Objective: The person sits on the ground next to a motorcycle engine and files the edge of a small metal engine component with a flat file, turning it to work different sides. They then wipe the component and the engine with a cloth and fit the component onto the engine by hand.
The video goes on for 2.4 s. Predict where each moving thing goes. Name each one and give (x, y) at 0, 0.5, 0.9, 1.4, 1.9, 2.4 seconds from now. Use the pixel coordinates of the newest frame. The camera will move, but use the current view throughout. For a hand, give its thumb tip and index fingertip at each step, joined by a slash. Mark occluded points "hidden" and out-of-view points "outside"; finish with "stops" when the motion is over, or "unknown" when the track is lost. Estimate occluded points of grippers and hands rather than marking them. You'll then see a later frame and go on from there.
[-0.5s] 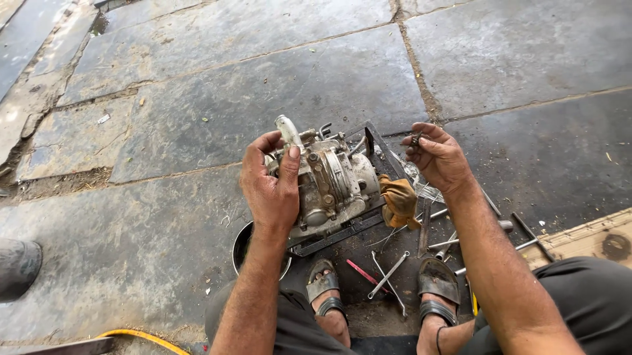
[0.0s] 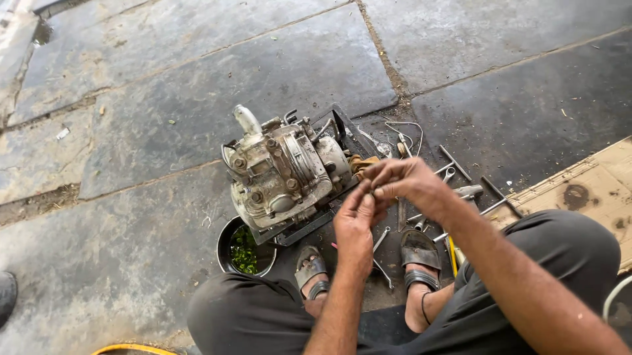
dirty orange cloth: (362, 167) (366, 179) (390, 171) (404, 186) (375, 179) (397, 176)
left hand: (371, 197)/(370, 181) (357, 204)/(366, 198) (367, 201)/(363, 193) (374, 199)/(368, 191) (376, 195)/(373, 189) (384, 195)/(377, 188)
right hand: (379, 193)/(375, 186) (382, 186)/(384, 181) (406, 152)/(407, 158) (422, 161)/(411, 154) (384, 194)/(378, 165) (406, 173)/(402, 164)

